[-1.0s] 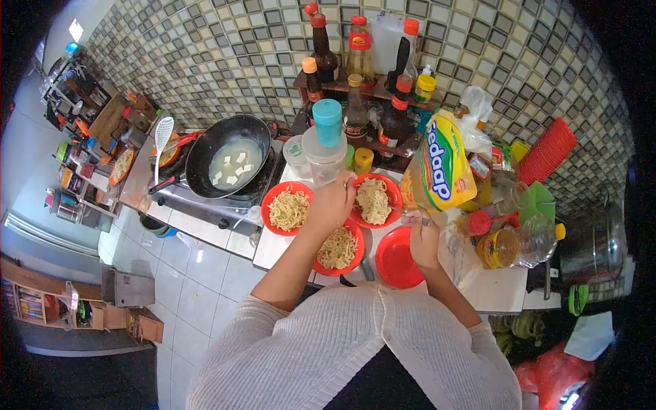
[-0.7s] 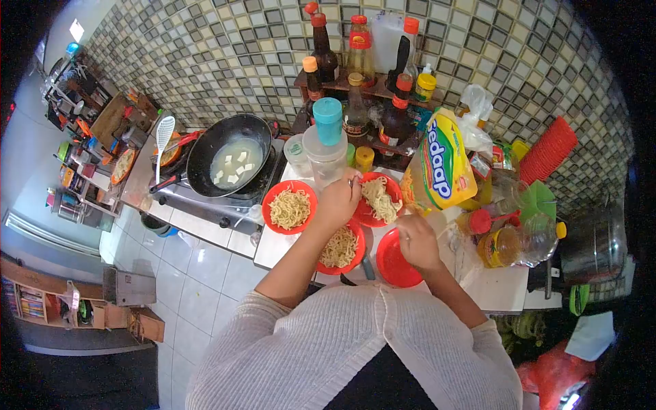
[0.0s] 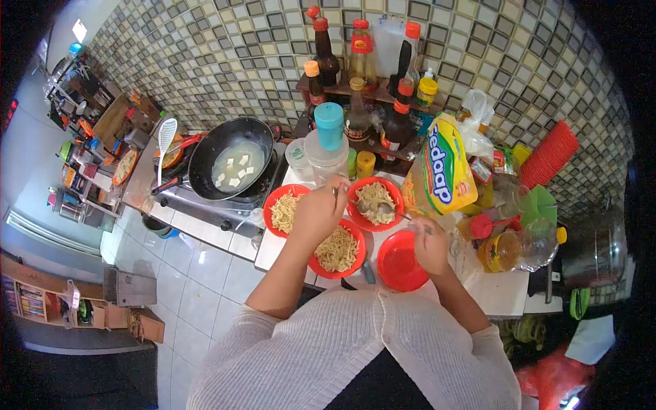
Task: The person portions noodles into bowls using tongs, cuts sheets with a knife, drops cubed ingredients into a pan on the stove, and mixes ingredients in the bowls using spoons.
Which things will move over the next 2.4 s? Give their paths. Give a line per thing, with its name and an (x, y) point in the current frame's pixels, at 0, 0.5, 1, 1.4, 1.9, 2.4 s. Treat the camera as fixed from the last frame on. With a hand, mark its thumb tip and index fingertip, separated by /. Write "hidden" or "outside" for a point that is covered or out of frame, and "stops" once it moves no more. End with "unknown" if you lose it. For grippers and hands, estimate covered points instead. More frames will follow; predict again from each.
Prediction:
left hand: (340, 187)/(341, 183) (346, 185)/(344, 177) (355, 185)/(358, 176) (331, 183)/(332, 175) stops
right hand: (415, 227)/(410, 223) (407, 227)/(408, 222) (395, 238)/(394, 230) (411, 233)/(405, 229) (416, 228)/(409, 230) (408, 221)/(402, 220)

